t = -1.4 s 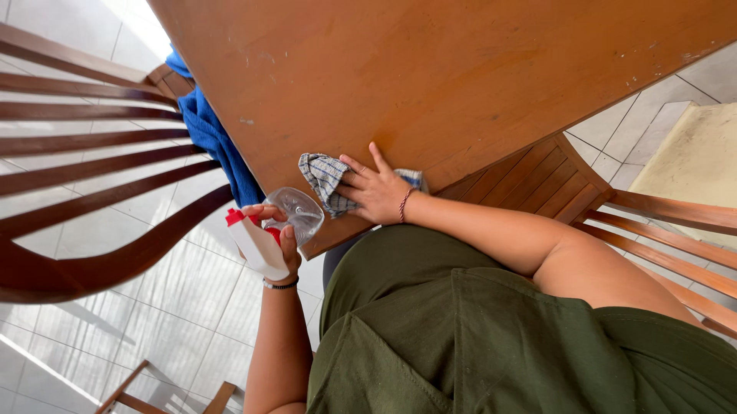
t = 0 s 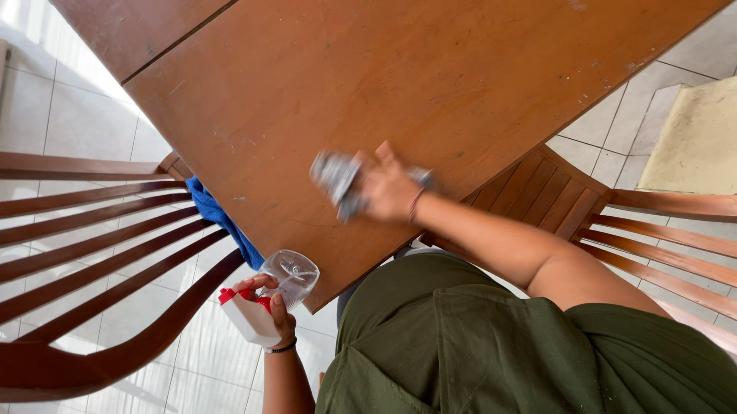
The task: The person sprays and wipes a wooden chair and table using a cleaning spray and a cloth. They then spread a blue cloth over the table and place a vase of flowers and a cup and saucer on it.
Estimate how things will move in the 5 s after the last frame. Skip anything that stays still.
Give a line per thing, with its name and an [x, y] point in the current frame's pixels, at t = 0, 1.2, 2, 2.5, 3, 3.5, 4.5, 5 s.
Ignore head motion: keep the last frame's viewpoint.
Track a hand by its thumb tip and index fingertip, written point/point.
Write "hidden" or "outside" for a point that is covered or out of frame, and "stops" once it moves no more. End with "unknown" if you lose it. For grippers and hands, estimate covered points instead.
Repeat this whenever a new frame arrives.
clear spray bottle with white and red trigger: [272, 294] [261, 292] [323, 284] [497, 303] [504, 266] [519, 241] [508, 237] [516, 241]
blue and white checked rag: [348, 184] [410, 127] outside outside [694, 287] [531, 276] [516, 258] [516, 258]
wooden slat-back chair: [593, 224] [593, 224] [580, 264] [580, 252] [590, 232] stops
left hand: [277, 293]/[252, 280] [269, 288]/[250, 265] [336, 268]/[324, 241] [511, 300]/[518, 280] [521, 285]/[512, 248] [537, 266]/[528, 223] [494, 254]/[496, 215] [366, 308]/[369, 311]
right hand: [365, 206]/[353, 180] [392, 194]/[411, 167] outside outside outside [574, 300]/[576, 285] [545, 311]/[536, 299] [486, 278]/[481, 261]

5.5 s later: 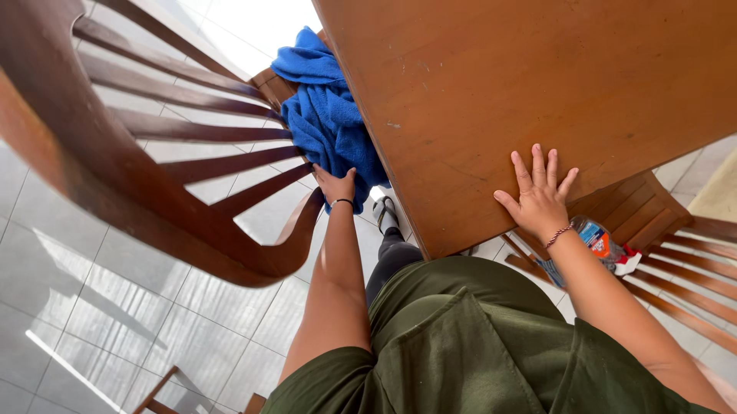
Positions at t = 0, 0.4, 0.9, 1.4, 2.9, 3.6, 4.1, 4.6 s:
large blue cloth: [328, 115] [326, 115] [370, 8] [539, 112] outside outside [578, 42] [661, 0]
left hand: [354, 165]/[313, 157] [325, 159]/[325, 154] [486, 15]/[486, 12] [475, 157]/[461, 127] outside [592, 31]/outside [594, 110]/[623, 95] [354, 90]/[336, 38]
right hand: [496, 193]/[517, 151] [494, 193]/[513, 152] [503, 198]/[520, 152] [667, 182]/[664, 169] outside [665, 79]/[656, 76] [553, 44]/[502, 33] unknown

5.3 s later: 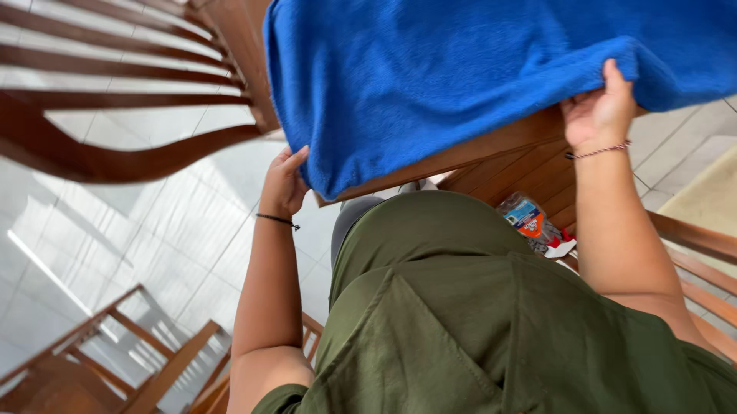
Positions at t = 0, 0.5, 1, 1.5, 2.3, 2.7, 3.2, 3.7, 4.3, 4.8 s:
large blue cloth: [461, 75] [457, 90] [525, 34] [539, 12] outside stops
left hand: [304, 149]/[310, 140] [308, 186]/[312, 183] [302, 133]/[271, 115] [330, 112]/[269, 64] outside outside outside outside outside outside
right hand: [612, 64]/[603, 54] [652, 69]/[623, 59] outside [583, 160]/[588, 152] outside outside outside outside outside outside

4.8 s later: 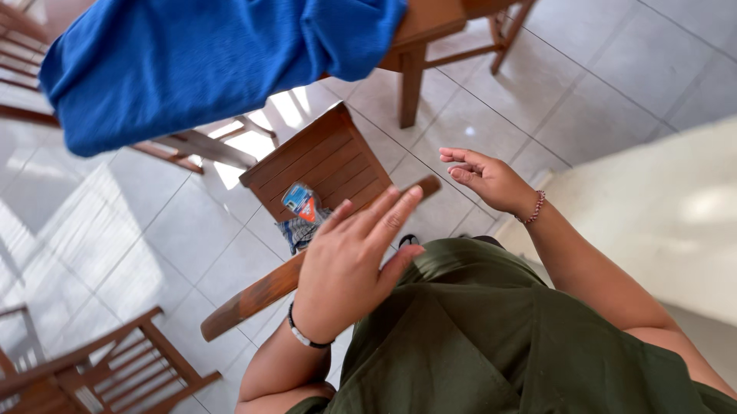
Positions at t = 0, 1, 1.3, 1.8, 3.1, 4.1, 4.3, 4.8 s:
large blue cloth: [207, 58] [207, 58] outside outside outside outside outside outside
left hand: [420, 249]/[414, 185] [364, 155]/[312, 147] [392, 135]/[335, 127] outside/[416, 27] [471, 47]/[467, 45] [466, 2]/[429, 12] outside/[434, 4] outside/[433, 5]
right hand: [454, 174]/[443, 152] [395, 70]/[372, 51] [397, 21]/[394, 22] outside outside outside outside outside

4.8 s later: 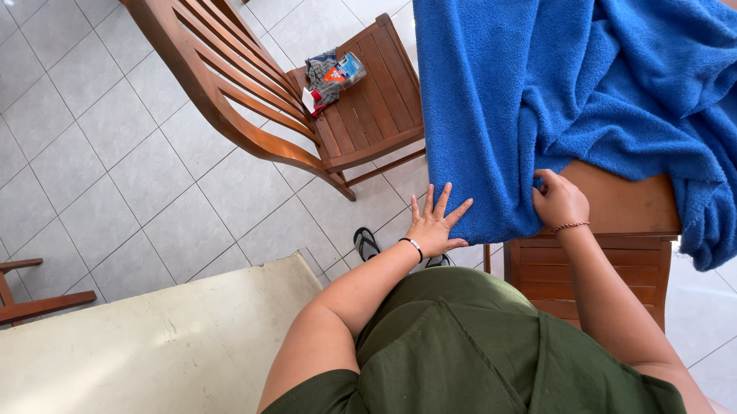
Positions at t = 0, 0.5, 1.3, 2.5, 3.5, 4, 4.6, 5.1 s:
large blue cloth: [558, 109] [584, 101] [554, 83] stops
left hand: [467, 247]/[471, 203] [463, 252]/[470, 203] [470, 313]/[534, 263] outside outside outside outside outside
right hand: [533, 189]/[542, 170] [601, 209]/[607, 202] [510, 299]/[544, 269] outside outside outside outside outside

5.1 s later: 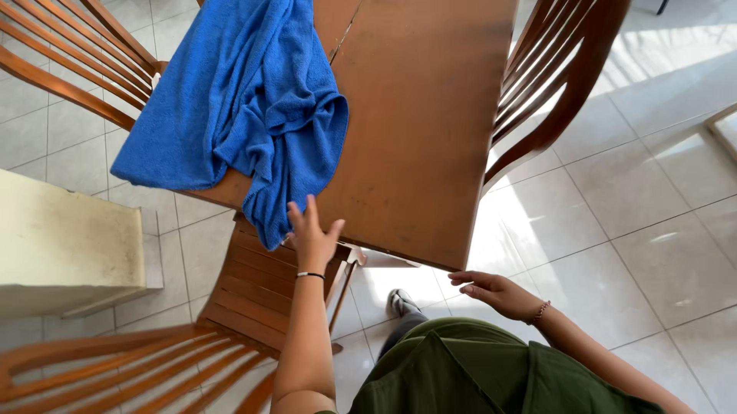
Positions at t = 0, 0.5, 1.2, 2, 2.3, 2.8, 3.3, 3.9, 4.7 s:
large blue cloth: [242, 115] [247, 97] [320, 121] [347, 142] [330, 147] [330, 147] [333, 140] [339, 130] [339, 130]
left hand: [345, 224]/[313, 196] [311, 199]/[304, 193] [445, 231]/[440, 232] [462, 276]/[449, 267] [455, 282]/[441, 278] [450, 267]/[443, 266] [424, 274]/[425, 283] [678, 180]/[668, 123] outside
right hand: [469, 285]/[456, 275] [434, 232]/[427, 224] [470, 182]/[454, 199] [487, 189]/[472, 205] [480, 202]/[473, 209] [494, 185]/[489, 194] [505, 179]/[504, 186] [635, 161]/[602, 137] outside/[734, 18]

